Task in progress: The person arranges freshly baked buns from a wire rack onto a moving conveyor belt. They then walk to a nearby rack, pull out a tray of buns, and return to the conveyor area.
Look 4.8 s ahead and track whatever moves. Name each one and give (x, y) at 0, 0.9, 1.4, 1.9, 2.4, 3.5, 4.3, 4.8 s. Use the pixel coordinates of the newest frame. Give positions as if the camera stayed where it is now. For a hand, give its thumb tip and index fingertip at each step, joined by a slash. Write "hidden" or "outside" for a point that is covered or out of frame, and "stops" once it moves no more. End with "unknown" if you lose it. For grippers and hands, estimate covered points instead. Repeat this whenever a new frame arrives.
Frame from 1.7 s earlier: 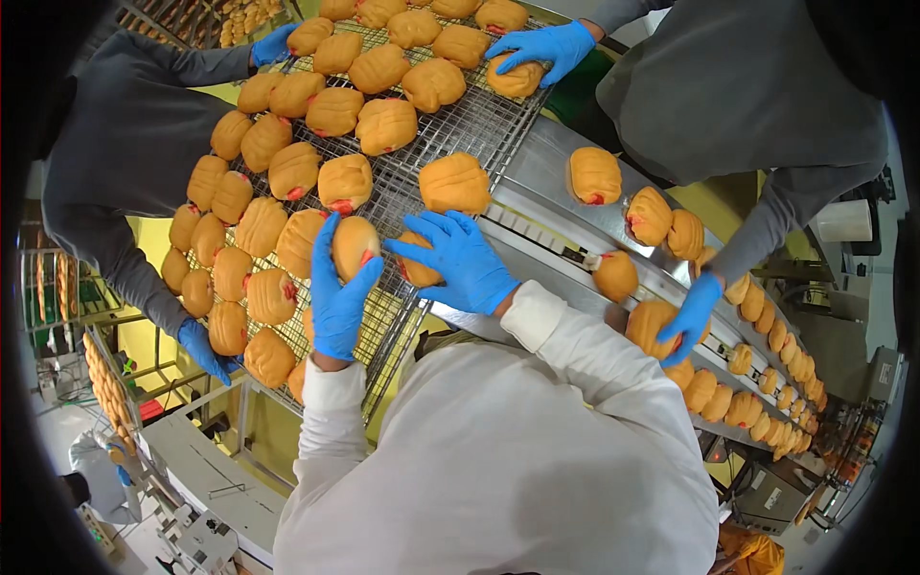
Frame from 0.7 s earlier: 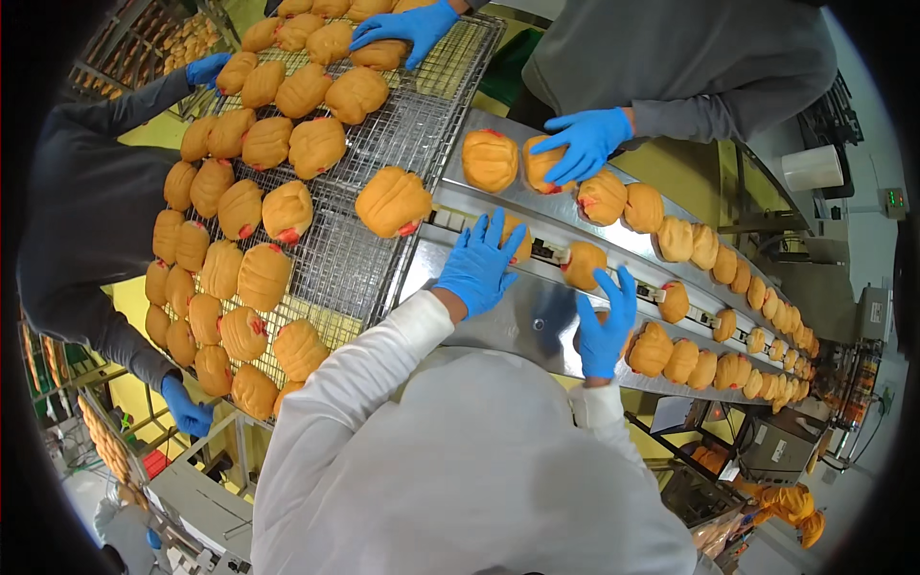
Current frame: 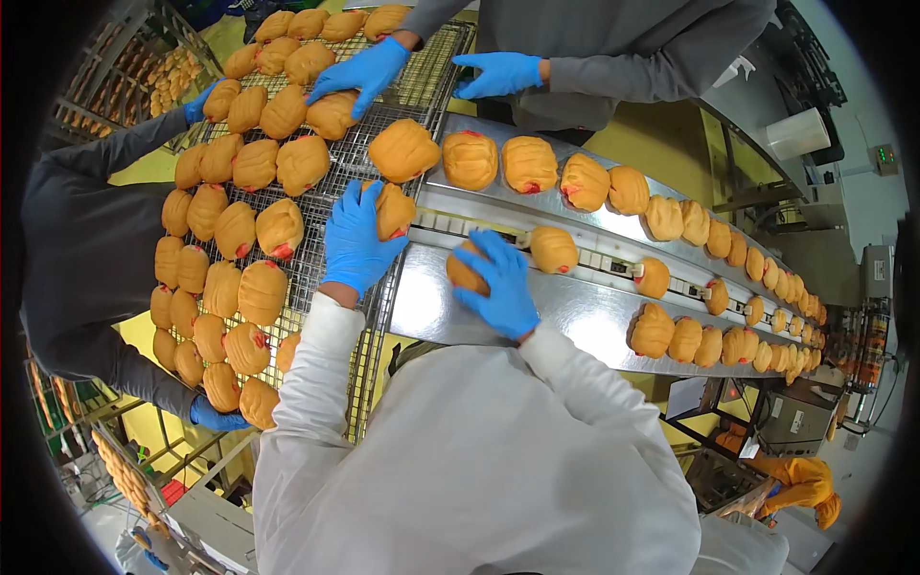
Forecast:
golden bun with red filling: (390, 210) (465, 245) (485, 228) (485, 228) (485, 228) (485, 228) hidden hidden
golden ridged bun: (471, 267) (557, 244) (557, 244) (557, 244) (557, 244) hidden hidden hidden
golden ridged bun: (651, 331) (636, 325) (556, 308) (455, 228) (669, 279) stops
golden ridged bun: (402, 149) (402, 149) (422, 162) (422, 183) (445, 281) (516, 241) stops
golden bun with red filling: (292, 354) (292, 354) (292, 354) (292, 354) (292, 354) (322, 305) (659, 282) (659, 282)
golden ridged bun: (260, 404) (260, 404) (260, 404) (260, 404) (260, 404) (308, 396) (471, 263) (476, 225)
golden ridged bun: hidden hidden hidden (608, 308) (608, 308) (608, 308) (580, 319) (553, 321)
left hand: (402, 237)/(377, 180) (471, 268)/(460, 223) (453, 216)/(455, 173) (442, 206)/(422, 151) (412, 302)/(397, 256) (343, 414)/(302, 371) (459, 300)/(468, 249) (395, 270)/(385, 235)
right hand: (461, 292)/(463, 250) (629, 319)/(657, 301) (535, 328)/(572, 288) (472, 254)/(465, 221) (453, 316)/(450, 271) (400, 314)/(371, 272) (572, 335)/(600, 301) (550, 339)/(586, 300)

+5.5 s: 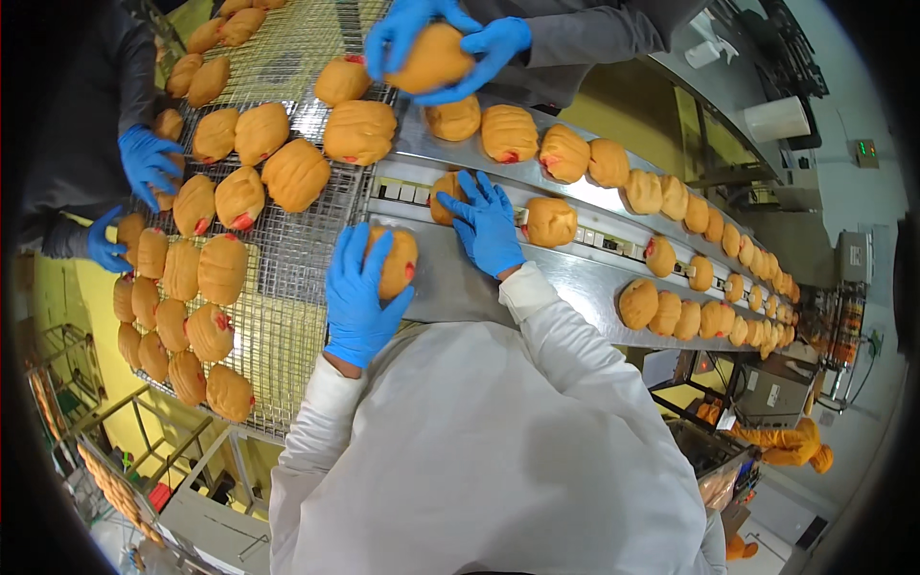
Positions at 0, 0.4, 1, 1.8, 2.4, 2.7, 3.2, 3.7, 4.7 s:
golden ridged bun: (451, 198) (687, 252) (687, 252) (687, 252) (687, 252) (687, 252) (687, 252) hidden hidden
golden bun with red filling: (391, 262) (433, 255) (454, 232) (648, 228) (648, 228) (648, 228) (648, 228) (648, 228) hidden
golden ridged bun: (359, 132) (359, 132) (359, 132) (357, 134) (530, 222) (558, 220) (610, 239) stops
golden ridged bun: (296, 174) (296, 174) (296, 174) (333, 210) (442, 183) (456, 195) (660, 255) stops
golden ridged bun: (431, 60) (431, 60) (431, 60) (431, 60) (431, 60) (431, 60) (572, 286) (461, 197) (574, 227)
golden bun with red filling: (221, 267) (221, 267) (221, 267) (221, 267) (221, 267) (221, 267) (272, 278) (329, 249) (495, 198)
golden ridged bun: hidden hidden (642, 304) (642, 304) (642, 304) (642, 304) (642, 304) (642, 304) (555, 286)
left hand: (408, 288)/(388, 233) (425, 292)/(433, 239) (407, 214)/(396, 164) (357, 237)/(330, 186) (455, 203)/(442, 160) (456, 233)/(451, 193) (288, 290)/(263, 251) (346, 261)/(307, 216) (484, 228)/(492, 193)
right hand: (459, 226)/(446, 196) (562, 257)/(585, 236) (457, 269)/(460, 219) (351, 167)/(341, 113) (541, 261)/(566, 226) (549, 247)/(554, 235) (552, 301)/(577, 272) (446, 221)/(460, 176) (530, 300)/(562, 265)

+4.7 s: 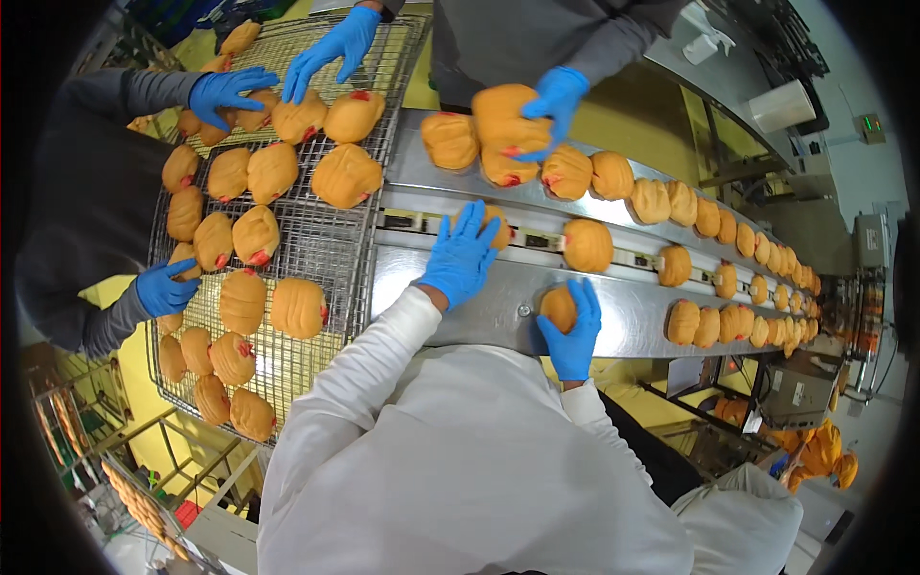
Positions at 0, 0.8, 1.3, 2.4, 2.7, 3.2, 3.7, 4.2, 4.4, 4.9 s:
golden bun with red filling: (489, 227) (551, 244) (551, 244) (551, 244) (551, 244) (551, 244) hidden hidden hidden hidden
golden ridged bun: (561, 308) (361, 288) (407, 245) (509, 237) (509, 237) (509, 237) (509, 237) hidden hidden hidden
golden bun with red filling: (256, 234) (256, 234) (260, 226) (421, 226) (468, 232) (468, 232) (468, 232) hidden hidden hidden
golden ridged bun: (346, 177) (346, 177) (346, 177) (380, 238) (461, 312) (452, 248) (464, 228) stops
golden ridged bun: hidden hidden (612, 320) (612, 320) (579, 306) (575, 313) (515, 310) (405, 241) (406, 220) (524, 239)
golden bun with red filling: hidden hidden hidden (267, 247) (267, 247) (267, 247) (267, 247) (273, 238) (271, 240) (393, 248)
golden bun with red filling: hidden (246, 357) (246, 357) (246, 357) (246, 357) (246, 357) (246, 357) (246, 357) (246, 357) (242, 337)
left hand: (489, 254)/(494, 218) (362, 302)/(337, 264) (282, 233)/(251, 211) (391, 264)/(363, 216) (391, 302)/(388, 254) (477, 275)/(490, 229) (460, 259)/(471, 230) (298, 239)/(274, 213) (300, 250)/(273, 220) (297, 341)/(268, 309)
right hand: (540, 321)/(569, 285) (387, 316)/(366, 272) (402, 265)/(401, 225) (422, 230)/(434, 191) (571, 305)/(593, 283) (556, 325)/(595, 294) (510, 341)/(532, 290) (427, 270)/(427, 222) (432, 243)/(427, 211) (413, 279)/(396, 245)

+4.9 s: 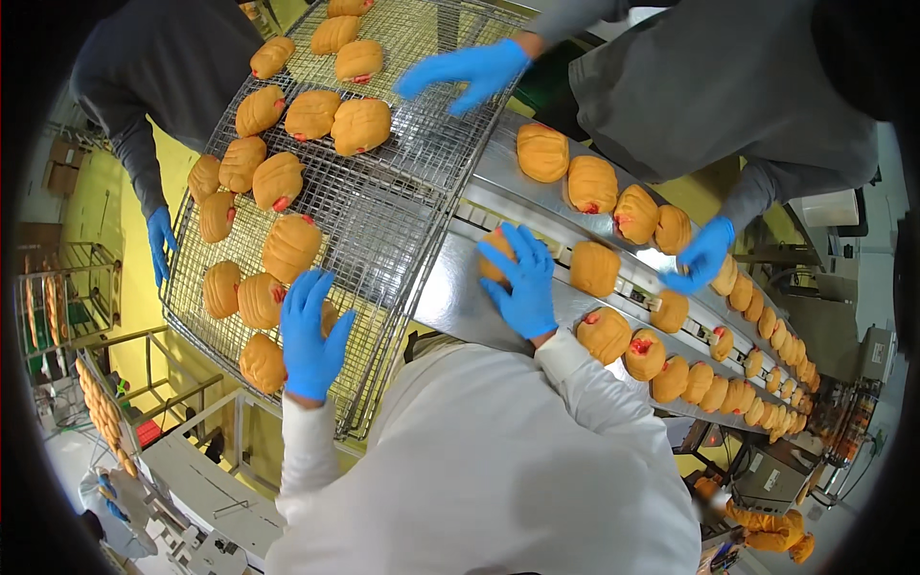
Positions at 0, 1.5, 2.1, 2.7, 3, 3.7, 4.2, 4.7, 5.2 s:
golden bun with red filling: (499, 254) (692, 331) (692, 331) (692, 331) (692, 331) hidden hidden hidden hidden
golden bun with red filling: (322, 319) (617, 289) (617, 289) (617, 289) (617, 289) (617, 289) hidden hidden hidden
golden ridged bun: (292, 246) (478, 245) (477, 218) (533, 246) (533, 246) (533, 246) (533, 246) (533, 246) hidden
golden bun with red filling: (604, 335) (563, 335) (526, 324) (487, 260) (463, 284) (453, 206) (505, 226) stops
golden bun with red filling: hidden (444, 163) (444, 163) (449, 191) (646, 291) stops
golden bun with red filling: hidden hidden (373, 165) (373, 165) (373, 165) (362, 190) (451, 213) (463, 200) (506, 195)
golden bun with red filling: (644, 354) (644, 354) (644, 354) (644, 354) (644, 354) (644, 354) (608, 343) (550, 337) (525, 315)
left hand: (353, 317)/(330, 275) (482, 277)/(478, 218) (448, 253)/(464, 230) (464, 217)/(462, 192) (393, 198)/(385, 151) (392, 226)/(356, 165) (468, 260)/(463, 195) (469, 236)/(487, 198) (512, 251)/(518, 214)
right hand: (489, 283)/(484, 244) (549, 341)/(574, 311) (510, 345)/(533, 303) (480, 279)/(499, 237) (458, 319)/(466, 265) (462, 238)/(473, 201) (566, 337)/(587, 317) (535, 364)/(571, 309) (514, 338)/(553, 284)

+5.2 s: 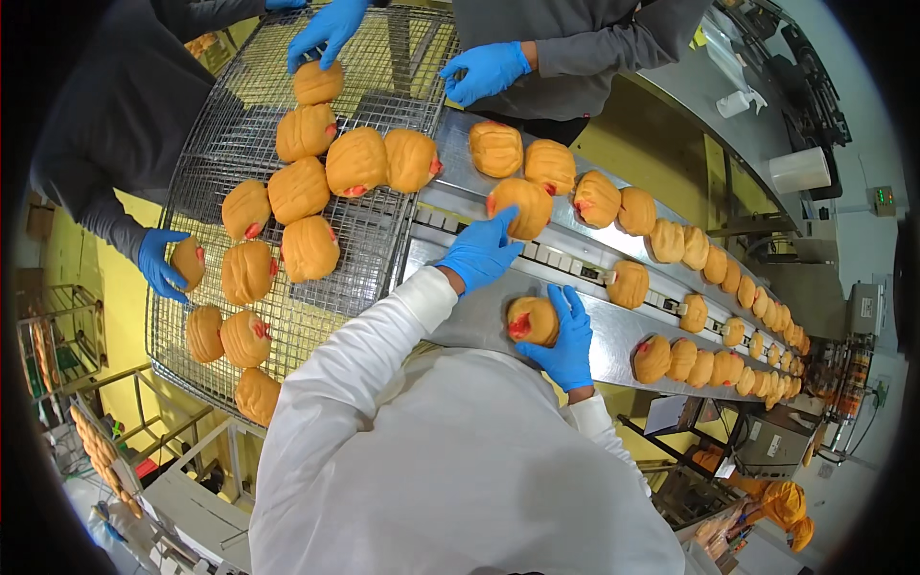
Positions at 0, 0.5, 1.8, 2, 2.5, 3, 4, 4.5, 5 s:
golden bun with red filling: (519, 208) (753, 305) (753, 305) (753, 305) (753, 305) hidden hidden hidden hidden
golden bun with red filling: (532, 321) (546, 326) (678, 284) (678, 284) (678, 284) (678, 284) hidden hidden hidden
golden bun with red filling: (411, 160) (411, 160) (576, 199) (615, 261) (663, 284) (663, 284) hidden hidden hidden
golden bun with red filling: (651, 358) (651, 358) (661, 355) (644, 352) (568, 297) (584, 256) hidden hidden hidden
golden bun with red filling: (356, 161) (356, 161) (356, 161) (356, 161) (424, 161) (499, 277) (585, 258) hidden hidden
golden bun with red filling: (310, 247) (310, 247) (310, 247) (310, 247) (310, 247) (404, 236) (504, 229) (570, 254) hidden
golden bun with red filling: (259, 395) (259, 395) (259, 395) (259, 395) (259, 395) (259, 395) (259, 395) (334, 311) (551, 245)
golden bun with red filling: (244, 338) (244, 338) (244, 338) (244, 338) (244, 338) (244, 338) (244, 338) (265, 309) (483, 224)
left hand: (511, 257)/(513, 220) (589, 276)/(586, 266) (550, 243)/(539, 167) (592, 294)/(619, 257) (423, 183)/(412, 132) (392, 247)/(364, 201) (394, 263)/(378, 222) (291, 305)/(251, 286) (492, 242)/(481, 195)
right hand: (521, 344)/(555, 287) (519, 350)/(556, 294) (663, 337)/(683, 333) (618, 354)/(652, 339) (549, 317)/(576, 283) (494, 302)/(492, 257) (458, 272)/(452, 236) (355, 336)/(325, 304) (557, 274)/(559, 245)

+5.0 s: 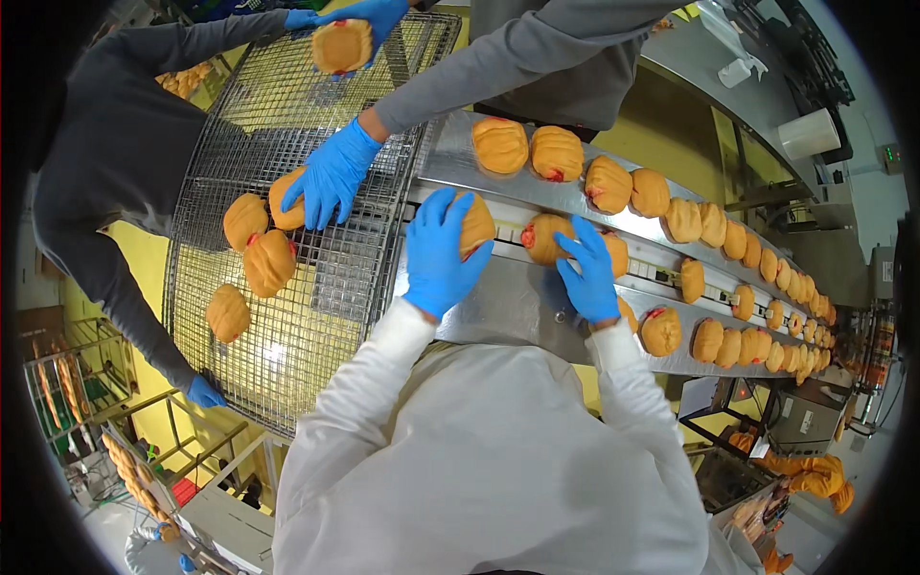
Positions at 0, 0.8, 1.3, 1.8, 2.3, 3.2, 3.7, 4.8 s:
golden bun with red filling: (548, 239) (595, 252) hidden hidden hidden hidden hidden hidden
golden bun with red filling: (470, 226) (562, 242) hidden hidden hidden hidden hidden hidden
golden bun with red filling: (622, 316) (583, 320) (628, 301) (635, 324) (560, 249) (560, 249) hidden hidden
golden bun with red filling: (269, 262) (270, 250) (275, 253) (380, 236) (482, 245) (554, 238) (554, 238) hidden
golden bun with red filling: (660, 331) (660, 331) (660, 331) (660, 331) (660, 331) (582, 301) (592, 249) (700, 276)
golden ridged bun: (227, 312) (227, 312) (227, 312) (227, 312) (227, 312) (227, 312) (233, 295) (516, 222)
golden ridged bun: (707, 341) (707, 341) (707, 341) (707, 341) (707, 341) (707, 341) (707, 341) (621, 296)
left hand: (483, 243)/(465, 197) (299, 240)/(261, 221) (296, 246)/(263, 232) (404, 246)/(374, 205) (500, 259)/(481, 215) (338, 246)/(304, 216) (243, 292)/(220, 290) (496, 247)/(524, 222)
right hand: (558, 267)/(557, 237) (570, 337)/(593, 297) (621, 293)/(633, 271) (637, 311)/(636, 292) (626, 271)/(641, 255) (566, 318)/(602, 275) (534, 240)/(546, 215) (602, 304)/(640, 296)

